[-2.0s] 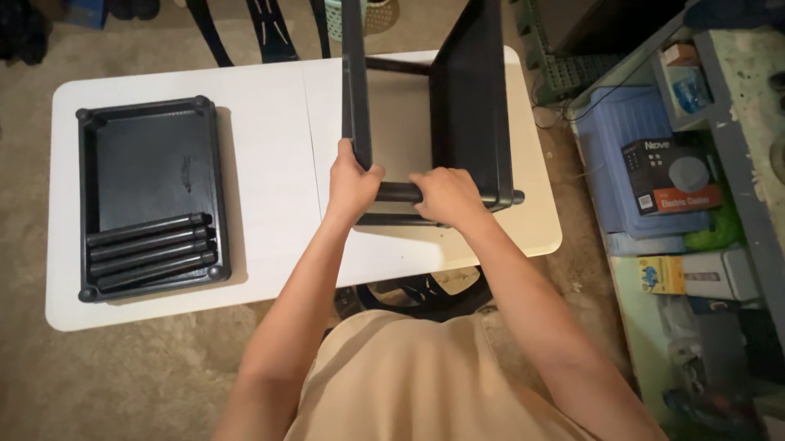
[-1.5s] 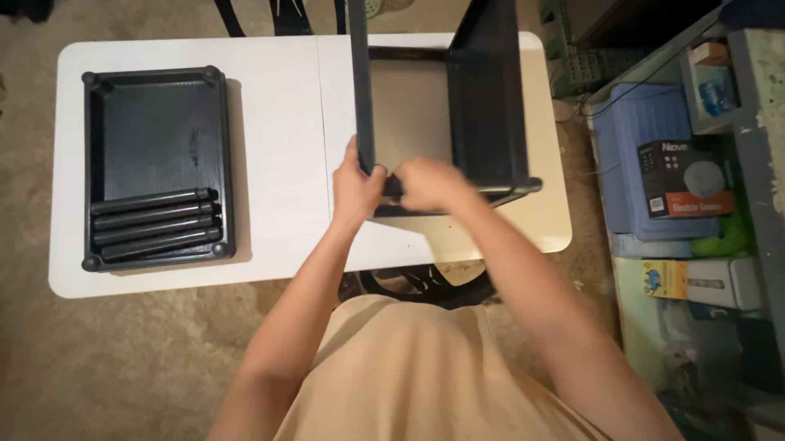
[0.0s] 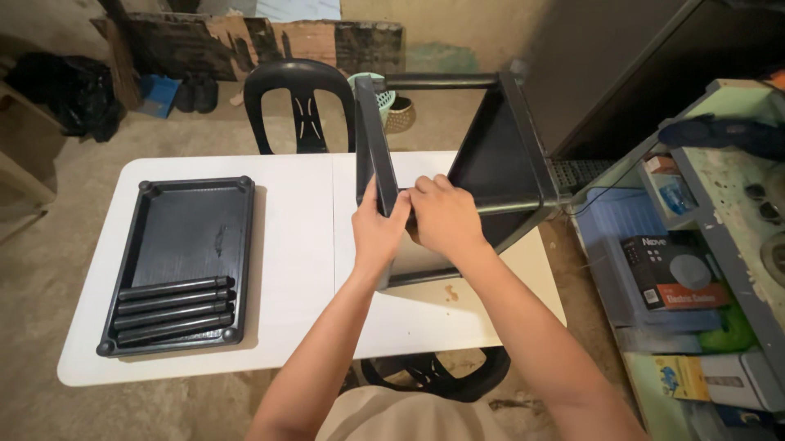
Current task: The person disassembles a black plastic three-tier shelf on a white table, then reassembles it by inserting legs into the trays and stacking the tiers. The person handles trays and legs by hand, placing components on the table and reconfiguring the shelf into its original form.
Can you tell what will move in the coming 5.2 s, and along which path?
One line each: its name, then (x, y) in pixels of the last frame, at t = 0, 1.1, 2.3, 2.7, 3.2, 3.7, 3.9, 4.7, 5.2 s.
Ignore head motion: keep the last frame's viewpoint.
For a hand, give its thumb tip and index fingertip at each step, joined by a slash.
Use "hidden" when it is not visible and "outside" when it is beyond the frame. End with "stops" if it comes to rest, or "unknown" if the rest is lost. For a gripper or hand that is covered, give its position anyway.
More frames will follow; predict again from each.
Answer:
black plastic shelf tray: (374, 153) (374, 171) (374, 183) (307, 196) (305, 232) (320, 250) (313, 251) (320, 251) (320, 251)
black plastic shelf tray with feet: (503, 159) (518, 185) (489, 184) (477, 179) (488, 184) (488, 184) (488, 184) (488, 184) (519, 184)
black plastic tube leg: (472, 206) (485, 104) (462, 264) (460, 252) (474, 254) (474, 254) (474, 254) (474, 254) (479, 245)
black plastic tube leg: (432, 276) (432, 299) (435, 290) (444, 279) stops
black plastic tube leg: (439, 82) hidden (430, 98) (419, 90) (430, 87) (430, 87) (430, 87) hidden hidden
black plastic tube leg: hidden (427, 220) (419, 161) (417, 152) (427, 153) stops
left hand: (405, 195)/(388, 175) (391, 191)/(365, 179) (382, 244)/(366, 224) (314, 250)/(303, 234) (355, 303)/(342, 272) (360, 342)/(369, 313) (359, 341)/(368, 314) (408, 277)/(404, 273) (513, 242)/(514, 233)
right hand: (415, 218)/(414, 205) (401, 308)/(402, 268) (416, 276)/(412, 270) (384, 292)/(384, 248) (352, 271)/(364, 238) (378, 289)/(383, 258) (372, 290)/(375, 256) (427, 278)/(417, 265) (547, 253)/(553, 230)

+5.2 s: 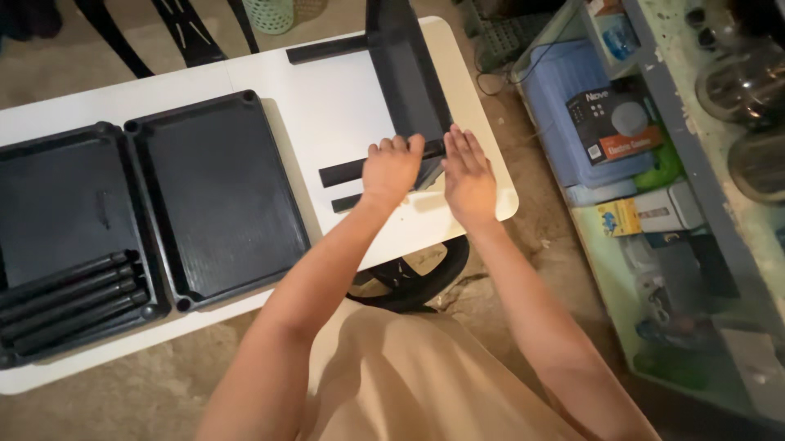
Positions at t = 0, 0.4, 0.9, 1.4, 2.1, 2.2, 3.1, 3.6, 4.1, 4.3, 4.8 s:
black plastic shelf tray with feet: (408, 80) (407, 92) (377, 131) (377, 131) (399, 99) (403, 98) (356, 103) (338, 125) (353, 135) (362, 146) (362, 175)
black plastic tube leg: (374, 165) (361, 152) (241, 262) (241, 276) (206, 159) stops
black plastic tube leg: (362, 200) (362, 200) (362, 200) (362, 200) (352, 205) (349, 203) (231, 210) (164, 150) stops
black plastic tube leg: hidden hidden hidden hidden hidden hidden hidden hidden (259, 9) (273, 12) (275, 41)
black plastic tube leg: (328, 49) (328, 49) hidden hidden hidden hidden (303, 59) (256, 75) (273, 90) (286, 90) (285, 97)
left hand: (410, 154)/(410, 144) (393, 155)/(390, 147) (265, 261)/(263, 242) (262, 282)/(257, 255) (382, 203)/(380, 187) (381, 205)/(373, 192) (262, 217)/(261, 196) (278, 171)/(275, 166) (381, 202)/(360, 202) (347, 154)/(336, 153) (310, 58)/(305, 43)
right hand: (446, 161)/(449, 134) (443, 163)/(443, 134) (345, 228)/(331, 210) (356, 231)/(351, 221) (409, 171)/(420, 174) (410, 167)/(419, 168) (364, 189)/(373, 194) (376, 242)/(390, 222) (334, 127)/(346, 70) (340, 103)/(356, 44) (336, 66)/(340, 30)

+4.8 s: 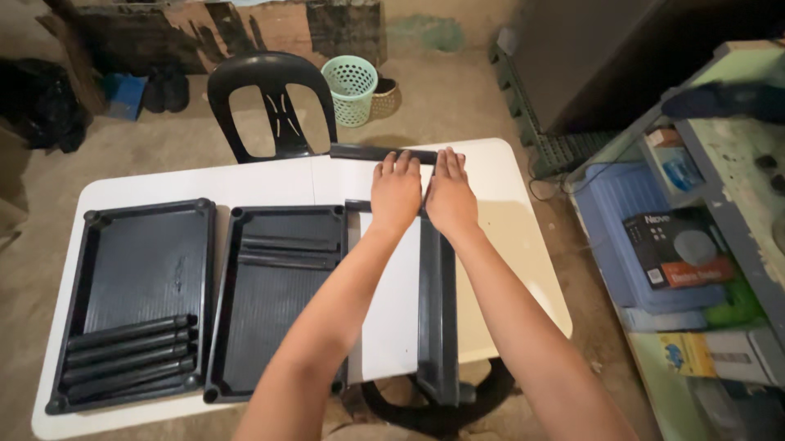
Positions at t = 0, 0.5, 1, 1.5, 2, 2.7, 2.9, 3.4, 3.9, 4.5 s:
black plastic shelf tray with feet: (439, 282) (438, 267) (438, 275) (440, 282) (449, 264) (552, 228) (564, 224) (574, 216) (565, 226) (456, 246)
black plastic tube leg: (383, 154) (386, 162) (378, 172) (379, 180) (298, 280) (286, 264) stops
black plastic tube leg: (374, 206) (374, 206) (374, 206) (374, 206) (379, 196) (437, 199) (423, 245) (421, 265) (413, 300) (275, 321)
left hand: (415, 176)/(413, 162) (411, 161)/(420, 144) (420, 170)/(417, 159) (402, 173)/(393, 175) (326, 286)/(331, 267) (434, 236)/(431, 204) (444, 245)/(433, 218) (443, 246)/(428, 234) (432, 265)/(436, 274) (319, 314)/(314, 296)
right hand: (436, 183)/(445, 154) (436, 187)/(442, 155) (434, 190)/(441, 157) (437, 189)/(444, 154) (418, 255)/(419, 210) (591, 256)/(588, 190) (603, 241)/(581, 192) (532, 194)/(511, 164) (532, 191)/(518, 169) (467, 197)/(458, 167)

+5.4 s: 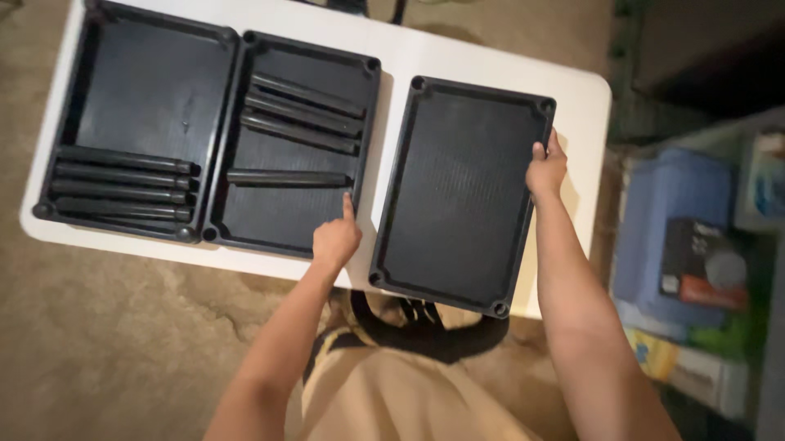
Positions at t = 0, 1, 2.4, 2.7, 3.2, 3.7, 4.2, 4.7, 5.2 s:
black plastic shelf tray with feet: (464, 196) (451, 175) (440, 171) stops
black plastic tube leg: (290, 179) (290, 179) (290, 179) (290, 179) (290, 179) (269, 156) (241, 164) (252, 192) (318, 235)
left hand: (351, 228)/(343, 193) (388, 281)/(381, 254) (135, 255)/(140, 242) (123, 232)/(129, 220) (110, 181)/(118, 172) (172, 165)/(173, 141) (157, 166)/(152, 141) (179, 201)/(181, 167) (276, 266)/(288, 237)
right hand: (539, 146)/(550, 127) (500, 230)/(514, 217) (257, 262)/(255, 244) (195, 247)/(192, 234) (180, 201)/(180, 191) (166, 191)/(165, 179) (187, 190)/(186, 154) (209, 208)/(219, 186) (293, 267)/(308, 248)

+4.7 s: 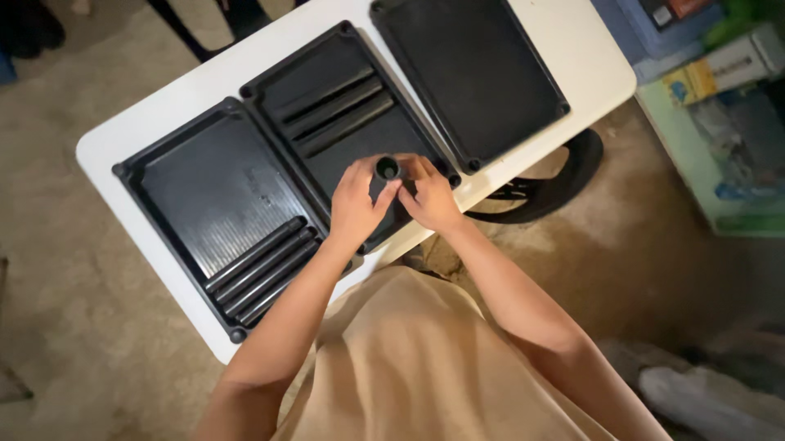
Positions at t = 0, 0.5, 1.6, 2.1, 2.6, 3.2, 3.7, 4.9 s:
black plastic tube leg: (337, 110) (337, 110) (337, 110) (337, 110) (337, 110) (337, 110) hidden (607, 62)
black plastic tube leg: (348, 127) (348, 127) (348, 127) (348, 127) (337, 129) (348, 118) (417, 127) (577, 58)
black plastic tube leg: (388, 175) (456, 163) (495, 135) (487, 135) (495, 134) stops
left hand: (400, 180)/(386, 153) (493, 169)/(483, 144) (522, 129)/(511, 123) (505, 144)/(484, 128) (347, 143)/(337, 117) (298, 118)/(297, 109) (378, 116)/(388, 97) (658, 32)/(651, 8)
right hand: (400, 186)/(400, 160) (488, 175)/(488, 152) (553, 128)/(546, 95) (529, 127)/(512, 100) (387, 129)/(377, 109) (359, 105)/(350, 84) (407, 88)/(415, 60) (672, 35)/(686, 9)

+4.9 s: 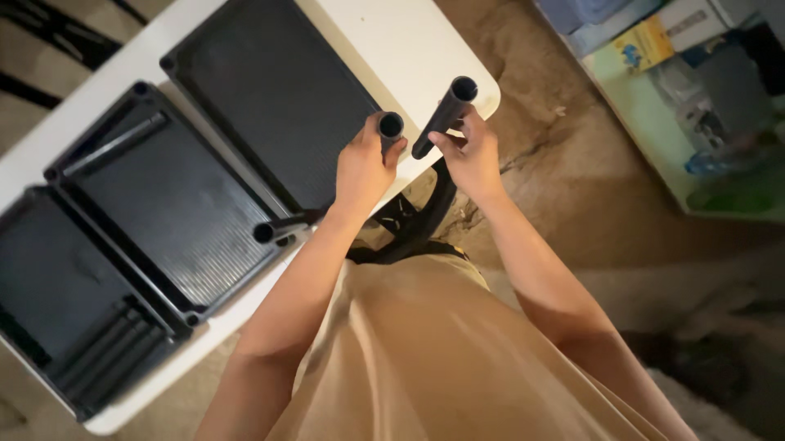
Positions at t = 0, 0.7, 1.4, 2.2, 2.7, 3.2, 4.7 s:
black plastic tube leg: (113, 146) (113, 146) (113, 146) (113, 146) (113, 146) (113, 146) (209, 61)
black plastic tube leg: (444, 119) (444, 112) (380, 129) (123, 105) (143, 81) (156, 63) (98, 39)
black plastic tube leg: (386, 132) (393, 137) (367, 139) (386, 153) stops
left hand: (405, 141)/(388, 117) (416, 139)/(397, 124) (358, 157)/(338, 132) (97, 112)/(56, 98) (104, 76)/(72, 62) (135, 66)/(111, 53) (208, 73)/(180, 43)
right hand: (434, 135)/(446, 104) (439, 126)/(447, 95) (370, 159)/(377, 121) (130, 118)/(104, 89) (189, 86)/(174, 70) (195, 97)/(179, 73) (205, 70)/(202, 41)

